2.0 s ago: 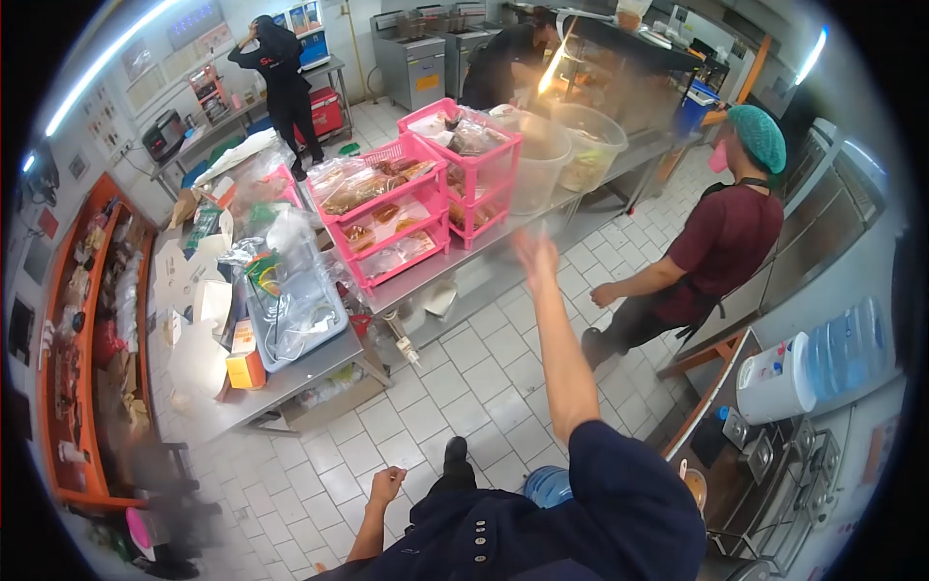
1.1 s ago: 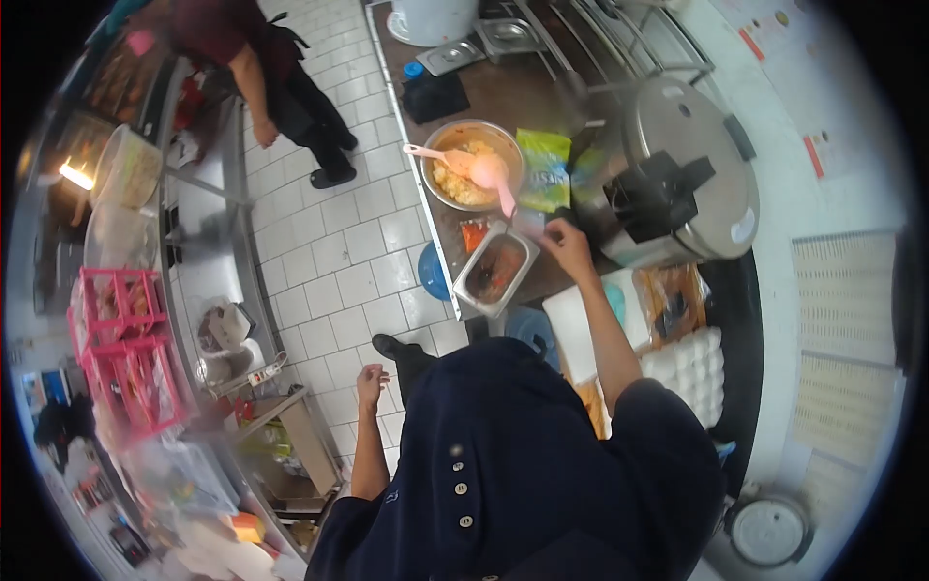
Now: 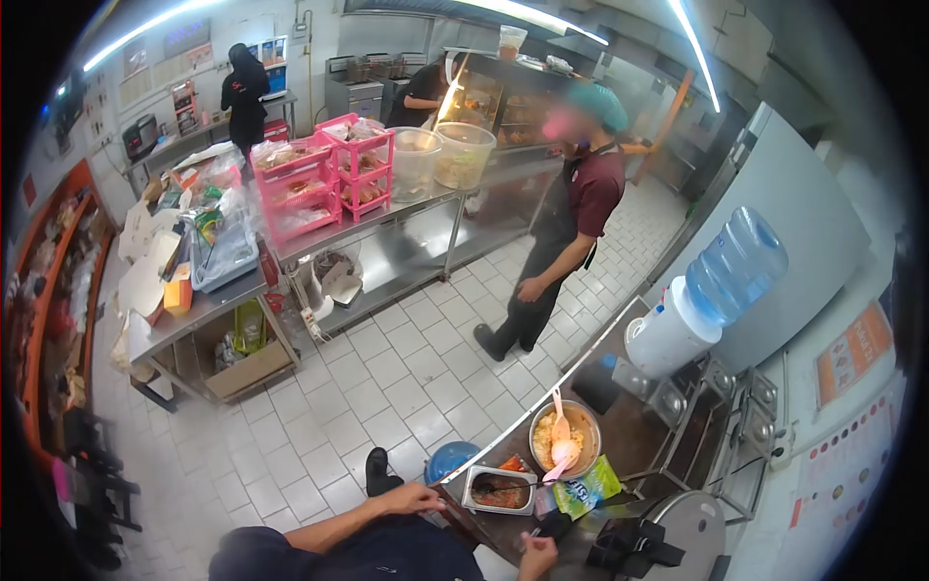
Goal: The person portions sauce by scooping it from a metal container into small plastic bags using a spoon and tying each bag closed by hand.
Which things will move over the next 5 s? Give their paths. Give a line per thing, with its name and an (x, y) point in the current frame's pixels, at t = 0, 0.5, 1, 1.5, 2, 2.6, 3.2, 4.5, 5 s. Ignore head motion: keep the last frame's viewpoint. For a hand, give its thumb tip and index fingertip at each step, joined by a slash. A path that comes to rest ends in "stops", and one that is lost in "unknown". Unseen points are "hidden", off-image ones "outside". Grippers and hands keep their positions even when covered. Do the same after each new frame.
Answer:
small clear plastic bag: (534, 535) (494, 542) (494, 543) (489, 550) (489, 550) (486, 553) (487, 553) (456, 498) (457, 501)
left hand: (441, 509)/(435, 510) (494, 545)/(492, 539) (497, 540)/(493, 537) (497, 547)/(487, 539) (494, 546)/(488, 543) (489, 547)/(482, 540) (506, 543)/(499, 541) (460, 478)/(468, 485) (464, 482)/(471, 489)
right hand: (531, 537)/(536, 540) (495, 547)/(499, 544) (493, 542)/(489, 549) (499, 540)/(484, 545) (491, 547)/(494, 552) (491, 546)/(487, 556) (491, 557)/(495, 546) (517, 496)/(524, 491) (517, 504)/(518, 504)

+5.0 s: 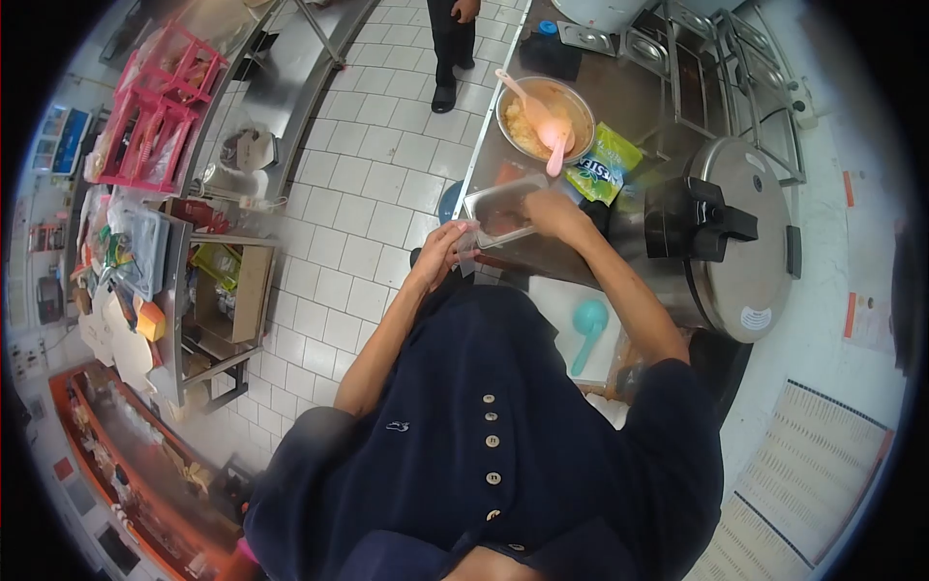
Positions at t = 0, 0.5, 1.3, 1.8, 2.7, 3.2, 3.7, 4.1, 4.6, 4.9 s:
thin dark-handled metal spoon: (520, 216) (502, 219) (529, 219) (508, 220) (534, 223) (530, 222) (527, 208) (532, 198) hidden hidden
small clear plastic bag: (466, 248) (466, 248) (463, 249) (464, 249) (443, 237) (465, 218) (494, 208) (490, 200) (515, 201) (510, 198)
left hand: (460, 223)/(475, 226) (461, 225)/(476, 224) (459, 225)/(473, 226) (459, 225)/(474, 227) (445, 215)/(453, 209) (479, 228)/(469, 203) (499, 226)/(504, 199) (504, 215)/(500, 186) (507, 216)/(496, 183) (512, 214)/(499, 181)
right hand: (536, 215)/(538, 215) (519, 224)/(517, 224) (546, 223)/(546, 229) (522, 220)/(521, 221) (550, 237)/(547, 243) (551, 229)/(547, 236) (547, 212)/(545, 209) (564, 204)/(562, 200) (535, 208)/(538, 198) (516, 208)/(518, 200)

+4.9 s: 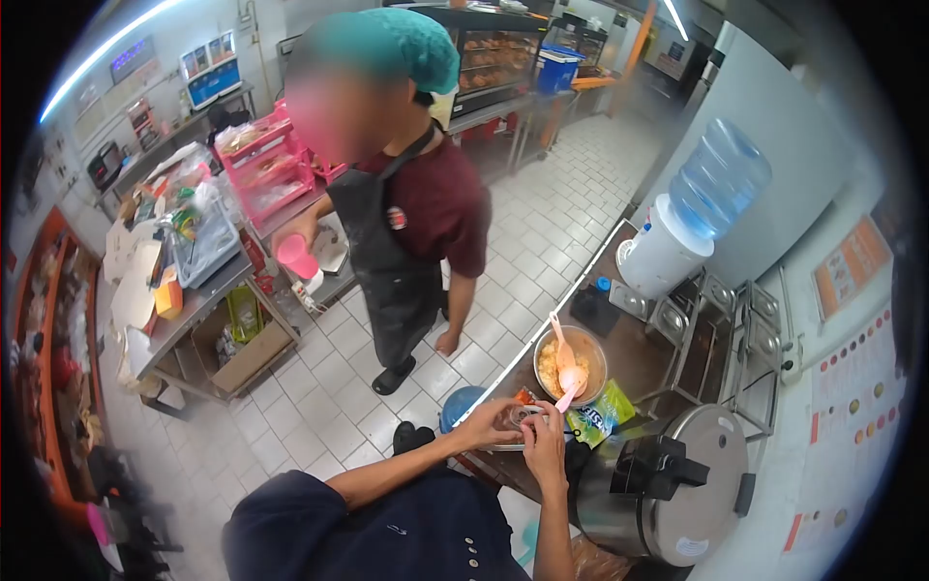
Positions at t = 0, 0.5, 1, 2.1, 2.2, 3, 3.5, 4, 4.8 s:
small clear plastic bag: (523, 418) (533, 420) (501, 410) (383, 232) (386, 220) hidden hidden hidden hidden
small clear plastic bag: hidden hidden hidden hidden hidden hidden hidden (561, 436) (541, 467)
left hand: (518, 430)/(519, 403) (518, 419)/(519, 417) (496, 403)/(500, 397) (334, 240)/(335, 238) (321, 246)/(323, 246) (352, 334)/(347, 342) (400, 390)/(402, 386) (409, 425)/(410, 421) (529, 479)/(528, 478)
right hand: (524, 427)/(528, 422) (531, 423)/(535, 416) (510, 406)/(515, 402) (391, 221)/(391, 223) (397, 211)/(396, 214) (444, 348)/(447, 351) (563, 444)/(570, 442) (557, 440)/(560, 436) (553, 459)/(557, 459)

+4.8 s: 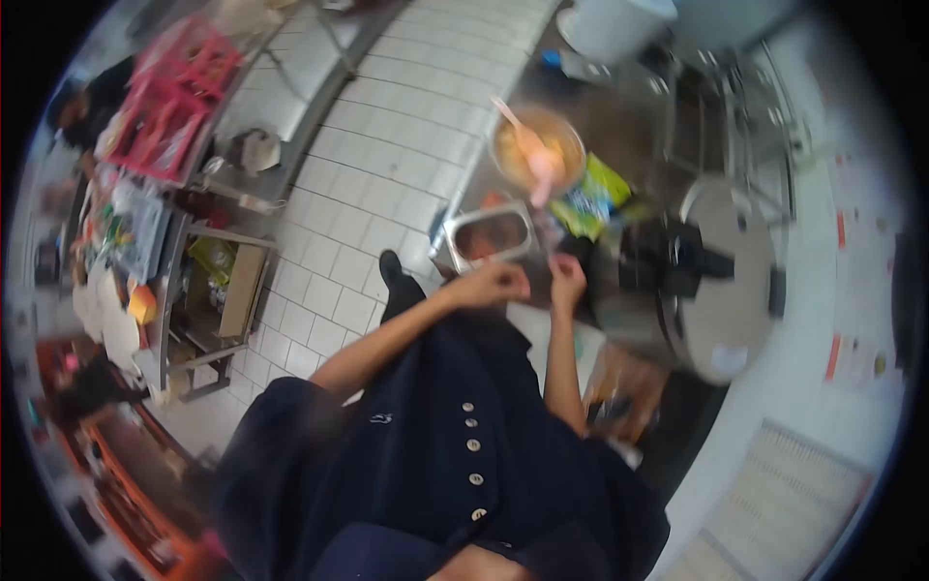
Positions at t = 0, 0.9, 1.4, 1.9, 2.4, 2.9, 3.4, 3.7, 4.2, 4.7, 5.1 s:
small clear plastic bag: (541, 273) hidden hidden (562, 250) (547, 267) (526, 292) (515, 285) (503, 298) (506, 306) (496, 277) (481, 289)
left hand: (523, 295)/(523, 293) (588, 255)/(579, 256) (571, 275)/(562, 268) (486, 289)/(477, 293) (540, 292)/(538, 286) (518, 290)/(514, 284) (511, 287)/(504, 280) (507, 285)/(499, 279) (495, 293)/(489, 286) (490, 261)/(490, 260) (482, 303)/(489, 264)
right hand: (552, 262)/(556, 260) (562, 281)/(565, 282) (560, 253)/(571, 244) (568, 255)/(571, 255) (539, 292)/(544, 293) (528, 286)/(534, 281) (519, 285)/(517, 297) (461, 303)/(464, 303) (502, 280)/(506, 297) (500, 272)/(516, 277) (486, 293)/(487, 275)

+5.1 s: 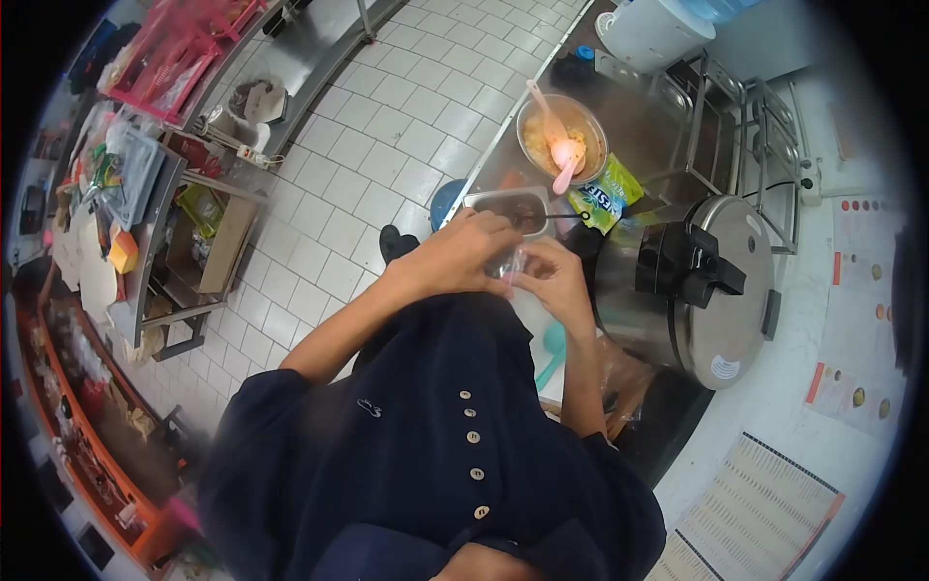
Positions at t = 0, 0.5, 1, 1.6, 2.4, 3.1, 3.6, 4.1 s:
thin dark-handled metal spoon: (549, 216) (533, 221) (512, 223) (506, 229) (527, 243) (512, 229) (525, 234) (529, 238)
small clear plastic bag: (509, 266) (460, 238) (464, 245) (469, 251) (467, 249) (466, 249) (466, 244) (455, 239)
left hand: (510, 281)/(522, 242) (465, 231)/(468, 226) (469, 230)/(476, 230) (477, 234)/(483, 235) (470, 228)/(479, 228) (468, 224)/(478, 226) (470, 225)/(478, 228) (470, 228)/(472, 223)
right hand: (513, 272)/(515, 253) (550, 224)/(556, 217) (527, 227)/(529, 227) (526, 235)/(524, 230) (544, 259)/(539, 262) (531, 233)/(526, 228) (540, 244)/(539, 249) (547, 257)/(542, 259)

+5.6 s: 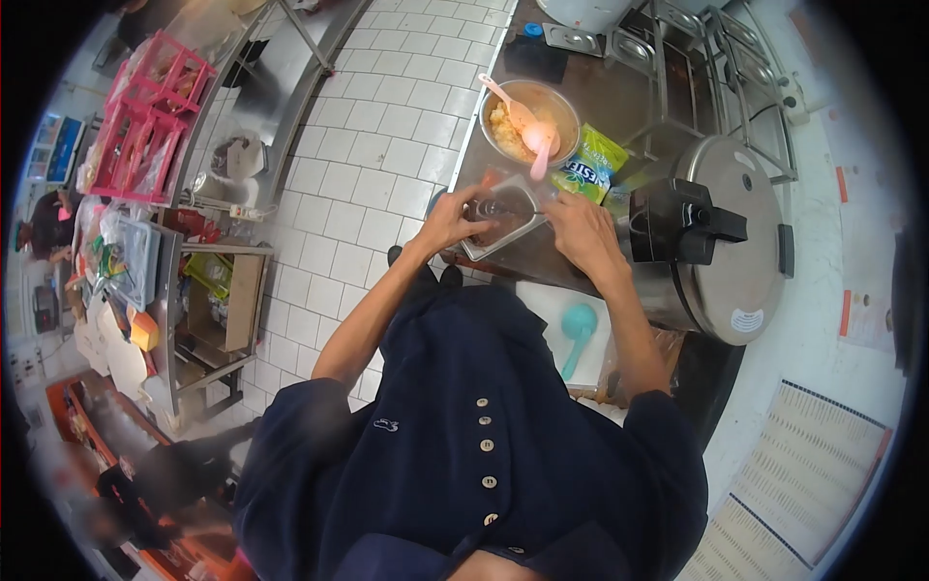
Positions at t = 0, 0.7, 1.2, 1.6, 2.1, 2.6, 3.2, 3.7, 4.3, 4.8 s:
thin dark-handled metal spoon: (523, 214) (547, 195) hidden hidden hidden hidden hidden hidden hidden hidden
small clear plastic bag: (482, 215) (476, 209) (491, 208) (482, 214) (478, 215) (480, 234) (558, 277) (401, 161) hidden hidden
left hand: (494, 227)/(488, 198) (487, 219)/(476, 187) (476, 204)/(479, 202) (471, 203)/(473, 200) (466, 206)/(467, 204) (477, 223)/(474, 219) (475, 234)/(470, 230) (347, 233)/(347, 231) (304, 342)/(309, 344) (301, 282)/(306, 291)
right hand: (558, 216)/(551, 210) (484, 216)/(486, 205) (510, 196)/(513, 183) (503, 205)/(504, 198) (493, 209)/(496, 201) (490, 225)/(494, 226) (573, 279)/(570, 279) (406, 153)/(408, 156) (169, 54)/(165, 60) (332, 153)/(332, 158)

